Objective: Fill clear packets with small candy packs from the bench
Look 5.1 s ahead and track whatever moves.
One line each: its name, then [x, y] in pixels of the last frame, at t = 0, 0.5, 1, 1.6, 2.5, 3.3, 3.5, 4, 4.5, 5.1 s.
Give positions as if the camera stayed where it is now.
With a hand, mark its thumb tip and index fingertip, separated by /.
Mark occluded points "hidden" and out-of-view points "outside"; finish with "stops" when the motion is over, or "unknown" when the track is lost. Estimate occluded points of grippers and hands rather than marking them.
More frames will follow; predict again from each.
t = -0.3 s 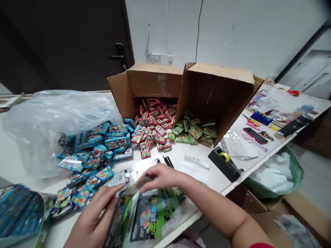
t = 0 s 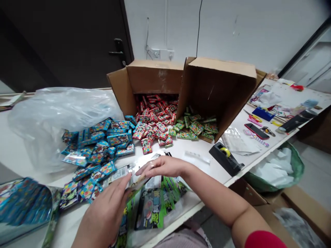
black and green printed candy sleeve box: [136, 185] [126, 197] [139, 195] [145, 226] [143, 236] [145, 233] [144, 225] [145, 218] [152, 226] [152, 230]
left hand: [128, 194]/[131, 175] [123, 184]/[121, 178] [125, 194]/[126, 184] [124, 197]/[125, 183] [126, 196]/[124, 194] [129, 198]/[130, 196] [125, 194]/[124, 191] [129, 191]/[127, 187] [143, 188]/[141, 187] [141, 191]/[136, 190]
right hand: [144, 177]/[139, 180] [136, 190]/[145, 183] [141, 204]/[146, 197] [154, 188]/[154, 171] [141, 190]/[145, 189] [148, 188]/[147, 186] [188, 152]/[185, 150] [200, 156]/[199, 157] [157, 178]/[159, 181] [142, 183]/[145, 183]

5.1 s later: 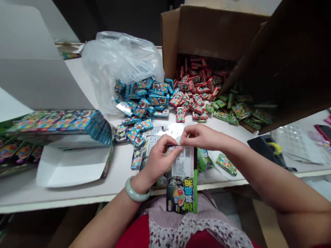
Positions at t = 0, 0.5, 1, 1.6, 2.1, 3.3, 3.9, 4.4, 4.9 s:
black and green printed candy sleeve box: [182, 180] [172, 162] [166, 151] [170, 151] [178, 153] [172, 152] [172, 148] [160, 144] [152, 142]
small green candy pack: hidden [226, 106] [223, 112] [182, 136] [208, 137] [193, 150] hidden hidden hidden
right hand: [180, 143]/[182, 144] [220, 107]/[220, 106] [227, 111]/[224, 116] [184, 155]/[180, 124] [205, 148]/[208, 127] [196, 161]/[186, 140] [188, 152]/[184, 138] [199, 108]/[196, 107] [199, 109]/[198, 107]

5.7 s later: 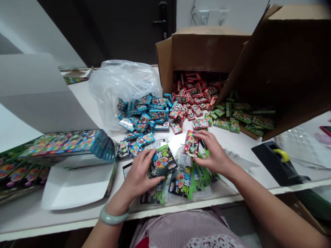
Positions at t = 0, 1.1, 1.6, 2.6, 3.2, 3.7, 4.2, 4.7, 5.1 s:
black and green printed candy sleeve box: [160, 163] [168, 161] [142, 160] [141, 164] [136, 164] [158, 162] [164, 164] [164, 164] [157, 163]
small dark purple candy pack: [161, 126] [161, 126] [161, 126] [156, 126] [163, 128] [186, 150] [183, 159] hidden hidden
left hand: [161, 174]/[158, 149] [167, 176]/[163, 149] [147, 170]/[137, 146] [145, 178]/[133, 152] [142, 174]/[129, 152] [159, 175]/[153, 151] [164, 178]/[161, 151] [165, 177]/[160, 151] [156, 175]/[151, 150]
right hand: [193, 156]/[190, 136] [183, 156]/[176, 147] [171, 123]/[169, 119] [159, 130]/[158, 131] [166, 122]/[167, 120] [188, 160]/[183, 138] [189, 167]/[176, 152] [180, 162]/[173, 147] [175, 125]/[172, 121]

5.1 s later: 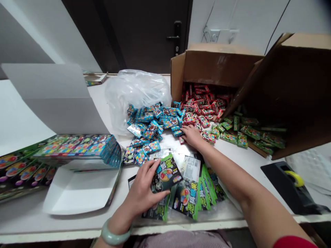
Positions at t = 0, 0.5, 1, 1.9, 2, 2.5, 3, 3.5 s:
black and green printed candy sleeve box: [164, 174] [158, 170] [172, 175] [173, 181] [174, 181] [174, 173] [183, 205] [188, 206]
small blue candy pack: [179, 133] [189, 149] [191, 169] [193, 176] [195, 178] hidden hidden hidden
left hand: [163, 187]/[159, 160] [160, 183]/[154, 157] [171, 188]/[169, 160] [171, 195]/[171, 165] [172, 196]/[172, 166] [176, 188]/[169, 161] [174, 190]/[169, 171] [174, 177]/[173, 175]
right hand: [183, 134]/[180, 130] [193, 147]/[195, 150] [194, 169]/[192, 154] [198, 173]/[189, 159] [198, 173]/[189, 164] [189, 181]/[186, 166] [193, 181]/[192, 172] [190, 180]/[192, 176]

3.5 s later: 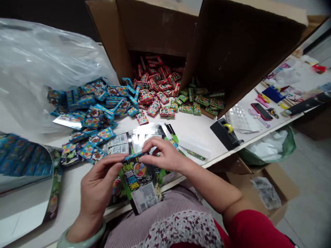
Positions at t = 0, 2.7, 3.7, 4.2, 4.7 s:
black and green printed candy sleeve box: [141, 183] hidden [140, 185] [141, 187] outside
right hand: [139, 158]/[143, 154] [199, 129]/[196, 129] [134, 154]/[136, 156] [133, 156]/[137, 154] [104, 158]/[113, 158]

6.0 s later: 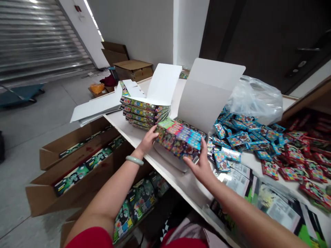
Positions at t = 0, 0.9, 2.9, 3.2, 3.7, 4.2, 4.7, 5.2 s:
stack of filled colourful candy boxes: [179, 138] [182, 140] [180, 144] [179, 145] [181, 138] [191, 138] stops
left hand: [158, 133]/[162, 125] [158, 137]/[161, 136] [184, 140]/[183, 134] [183, 140]/[183, 134] [184, 137]/[184, 129] outside outside/[319, 210] [266, 208]/[265, 191]
right hand: [186, 157]/[202, 138] [186, 167]/[180, 158] [184, 130]/[185, 126] [186, 132]/[184, 121] [198, 133]/[194, 126] [271, 129]/[267, 132] [317, 158]/[313, 156] outside

